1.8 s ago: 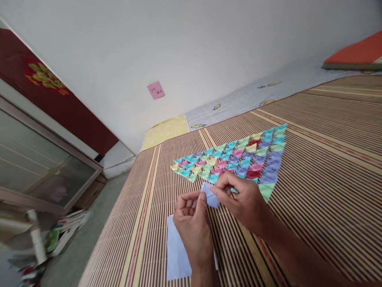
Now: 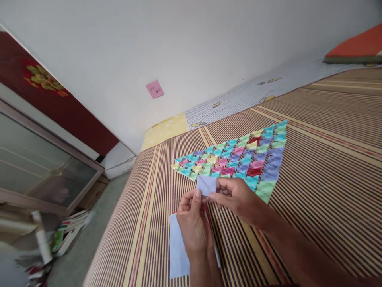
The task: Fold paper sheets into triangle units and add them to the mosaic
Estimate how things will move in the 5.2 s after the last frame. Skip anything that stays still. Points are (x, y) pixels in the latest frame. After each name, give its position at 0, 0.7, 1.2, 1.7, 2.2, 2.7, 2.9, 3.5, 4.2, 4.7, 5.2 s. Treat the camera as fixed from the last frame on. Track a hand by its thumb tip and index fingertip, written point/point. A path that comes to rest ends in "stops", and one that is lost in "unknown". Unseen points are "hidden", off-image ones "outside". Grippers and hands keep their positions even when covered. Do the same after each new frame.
small folded lavender paper unit: (207, 187) (205, 187) (204, 188) (205, 190) (212, 199) (214, 200) (214, 199) (211, 196) (210, 196) (213, 191) (214, 189)
left hand: (202, 190)/(199, 192) (204, 193)/(200, 187) (199, 191)/(201, 190) (202, 191)/(198, 194) (206, 192)/(205, 195) (213, 193)/(209, 193) (212, 191)/(212, 195) (208, 190)/(214, 198) (206, 189)/(206, 191) (206, 189)/(210, 193) (214, 191)/(209, 188)
right hand: (208, 194)/(215, 199) (218, 183)/(209, 188) (213, 187)/(215, 196) (213, 187)/(216, 194) (217, 186)/(215, 189) (216, 187)/(223, 198) (217, 185)/(224, 196) (216, 184)/(225, 196) (212, 194)/(218, 195) (216, 192)/(214, 192) (221, 187)/(211, 188)

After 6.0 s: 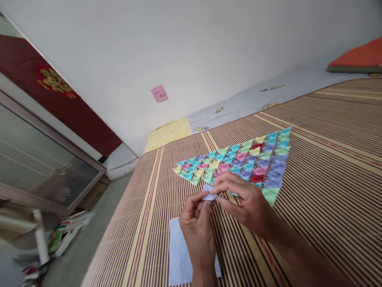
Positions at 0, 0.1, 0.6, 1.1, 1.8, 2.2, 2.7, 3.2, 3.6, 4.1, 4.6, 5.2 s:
right hand: (217, 194)/(213, 197) (218, 193)/(214, 197) (217, 192)/(214, 198) (214, 193)/(216, 202) (217, 189)/(219, 193) (216, 190)/(213, 191) (216, 194)/(210, 199) (218, 190)/(222, 199) (217, 192)/(221, 201) (215, 190)/(215, 193) (217, 189)/(218, 190) (214, 194)/(216, 199)

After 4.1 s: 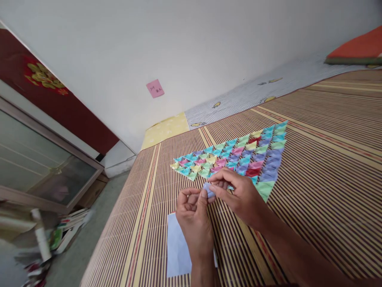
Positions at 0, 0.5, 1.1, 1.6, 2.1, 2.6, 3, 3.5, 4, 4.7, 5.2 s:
left hand: (205, 189)/(199, 194) (211, 190)/(208, 192) (203, 189)/(204, 190) (209, 193)/(209, 195) (203, 190)/(201, 191) (205, 190)/(203, 193) (201, 187)/(204, 189) (199, 188)/(204, 193) (204, 189)/(207, 195) (197, 190)/(200, 188) (208, 193)/(207, 194)
right hand: (211, 185)/(210, 187) (212, 183)/(213, 185) (209, 189)/(212, 193) (216, 187)/(209, 193) (210, 188)/(214, 195) (211, 187)/(213, 194) (214, 184)/(215, 192) (212, 187)/(216, 194) (211, 188)/(212, 189) (210, 191)/(215, 200) (214, 191)/(211, 194)

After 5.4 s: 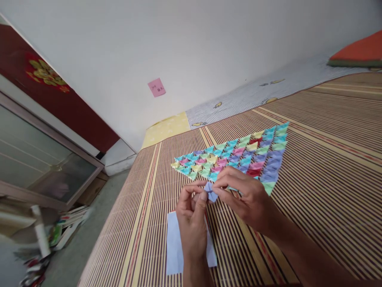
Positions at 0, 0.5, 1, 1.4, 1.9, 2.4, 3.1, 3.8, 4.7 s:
small folded lavender paper unit: (211, 191) (208, 188) (211, 186) (210, 187) (212, 193) (209, 200) (210, 201) (205, 185) (200, 181)
left hand: (204, 191)/(204, 193) (200, 189)/(200, 191) (203, 188)/(205, 191) (200, 185)/(203, 179) (201, 185)/(210, 186) (194, 184)/(210, 181) (197, 185)/(213, 188) (150, 194)/(159, 191) (160, 191)/(167, 189)
right hand: (218, 187)/(217, 196) (221, 184)/(217, 187) (216, 186)/(213, 189) (216, 185)/(212, 189) (214, 192)/(209, 192) (218, 187)/(213, 191) (222, 197)/(215, 203) (215, 182)/(213, 187) (207, 177)/(204, 178)

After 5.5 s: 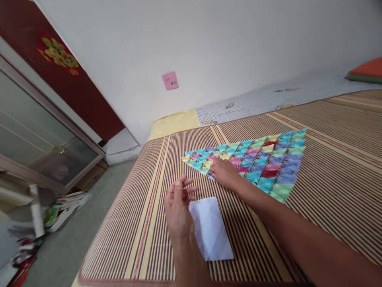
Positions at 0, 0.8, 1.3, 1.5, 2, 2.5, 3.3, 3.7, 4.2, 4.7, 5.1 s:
lavender square paper sheet: (209, 229) (209, 229) (209, 229) (209, 229) (209, 229) (209, 229) (209, 215) (245, 185) (260, 175) (236, 173) (233, 180)
left hand: (180, 178)/(185, 177) (180, 177)/(183, 177) (180, 178)/(184, 177) (180, 178)/(184, 177) (175, 179)/(179, 178) (141, 190)/(150, 185) (154, 185)/(161, 181) (221, 190)/(218, 187) (202, 180)/(202, 177) (228, 180)/(222, 175) (226, 181)/(222, 172)
right hand: (210, 174)/(211, 170) (237, 179)/(235, 185) (209, 173)/(210, 168) (210, 174)/(211, 168) (211, 172)/(212, 170) (197, 277)/(191, 243) (214, 209)/(218, 217) (249, 174)/(247, 178) (265, 165)/(262, 167) (244, 178)/(246, 181) (239, 178)/(242, 184)

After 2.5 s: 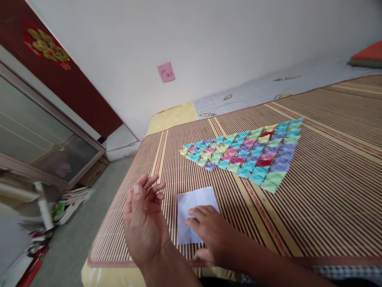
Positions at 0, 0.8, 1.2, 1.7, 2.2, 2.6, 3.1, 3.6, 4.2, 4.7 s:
lavender square paper sheet: (198, 214) (203, 201) (236, 172) (251, 163) (228, 162) (225, 168) (222, 168) (243, 172) (224, 171) (228, 162)
left hand: (139, 181)/(147, 176) (151, 176)/(158, 173) (215, 179)/(213, 177) (197, 171)/(197, 168) (222, 170)/(217, 166) (219, 171)/(217, 162) (215, 167)/(212, 163) (228, 169)/(227, 168) (212, 168)/(211, 174) (222, 167)/(221, 164)
right hand: (195, 257)/(189, 228) (209, 197)/(213, 204) (242, 163)/(241, 167) (256, 154)/(254, 156) (237, 167)/(239, 170) (233, 167)/(235, 174) (231, 170)/(230, 172) (238, 160)/(247, 172) (239, 180)/(223, 172) (231, 166)/(238, 174)

